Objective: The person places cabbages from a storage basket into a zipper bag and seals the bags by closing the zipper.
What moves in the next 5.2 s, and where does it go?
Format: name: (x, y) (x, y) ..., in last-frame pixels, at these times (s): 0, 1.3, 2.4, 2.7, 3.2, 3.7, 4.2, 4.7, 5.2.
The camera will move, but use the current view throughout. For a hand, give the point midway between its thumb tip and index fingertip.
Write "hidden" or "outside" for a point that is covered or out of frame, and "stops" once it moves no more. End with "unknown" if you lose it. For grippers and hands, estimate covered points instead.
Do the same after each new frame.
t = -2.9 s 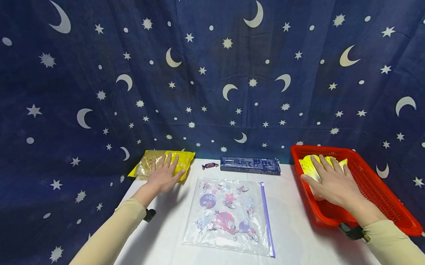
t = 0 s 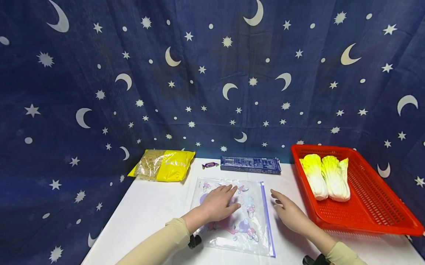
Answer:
clear patterned zipper bag with purple seal: (231, 216) (231, 216) (228, 209) (228, 209) (231, 209) (232, 205) (232, 206) (230, 203) (228, 200)
left hand: (240, 197) (268, 213) (254, 202) (255, 205) (250, 206) (243, 196) (232, 191) (230, 188) (227, 183)
right hand: (274, 200) (283, 204) (269, 208) (268, 209) (269, 207) (270, 205) (270, 199) (265, 195) (260, 188)

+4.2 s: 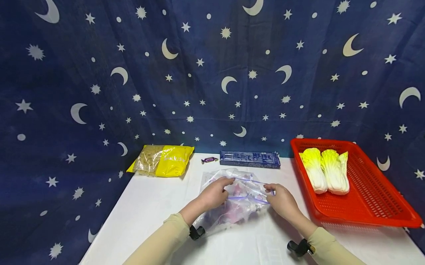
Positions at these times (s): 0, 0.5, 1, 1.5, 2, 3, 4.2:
clear patterned zipper bag with purple seal: (232, 202) (230, 199) (228, 195) (227, 189) stops
left hand: (232, 186) (230, 184) (226, 179) (227, 177) (229, 179) (230, 181) (232, 183)
right hand: (269, 194) (264, 189) (260, 183) (252, 184) (255, 186) (257, 188) (275, 175)

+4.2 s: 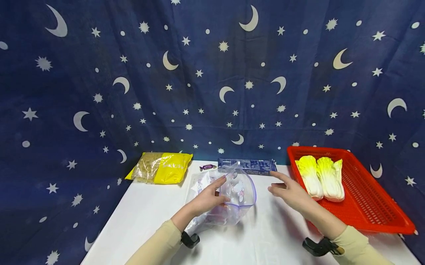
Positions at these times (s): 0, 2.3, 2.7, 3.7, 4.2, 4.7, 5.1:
napa cabbage with flared yellow leaves: (330, 179) (330, 179) hidden hidden hidden hidden (311, 153)

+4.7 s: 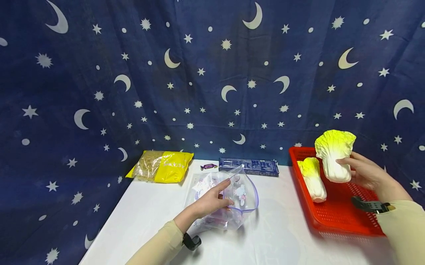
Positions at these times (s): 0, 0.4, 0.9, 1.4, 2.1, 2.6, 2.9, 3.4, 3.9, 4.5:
napa cabbage with flared yellow leaves: hidden (314, 154) (281, 164) (261, 181) (257, 200) (258, 206) (258, 205) (257, 200) (254, 194) (249, 192)
left hand: (234, 193) (234, 192) (234, 192) (234, 192) (232, 190) (234, 189) (237, 191) (241, 195) (244, 197) (244, 198)

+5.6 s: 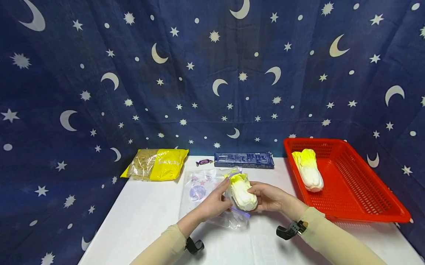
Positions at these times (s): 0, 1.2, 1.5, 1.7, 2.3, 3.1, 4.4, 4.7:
clear patterned zipper bag with purple seal: (214, 196) (214, 194) (214, 192) (214, 193) (214, 192) (216, 194) (222, 191) (223, 186)
napa cabbage with flared yellow leaves: (241, 192) (238, 192) (237, 192) (237, 193) (235, 192) (232, 192) (230, 177) (229, 174)
left hand: (233, 193) (234, 189) (233, 188) (232, 187) (233, 187) (226, 184) (214, 176) (213, 171)
right hand: (247, 188) (245, 192) (242, 192) (244, 193) (240, 192) (251, 203) (249, 175) (248, 169)

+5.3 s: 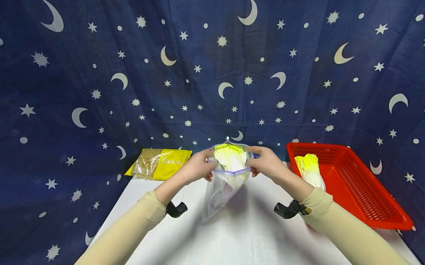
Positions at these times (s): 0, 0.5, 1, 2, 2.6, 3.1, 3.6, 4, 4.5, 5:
clear patterned zipper bag with purple seal: (226, 181) (227, 175) (228, 175) (231, 175) (229, 176) (222, 175) (208, 174) (210, 179) (218, 182) (223, 186)
napa cabbage with flared yellow leaves: (232, 163) (232, 157) (231, 159) (230, 171) (227, 179) (217, 183) (198, 185) (196, 189) (201, 193) (204, 192)
left hand: (216, 159) (217, 150) (217, 149) (216, 145) (215, 144) (212, 141) (206, 141) (213, 151) (223, 159) (228, 167)
right hand: (248, 158) (247, 149) (246, 146) (247, 146) (246, 146) (243, 151) (234, 159) (237, 167) (246, 173) (252, 179)

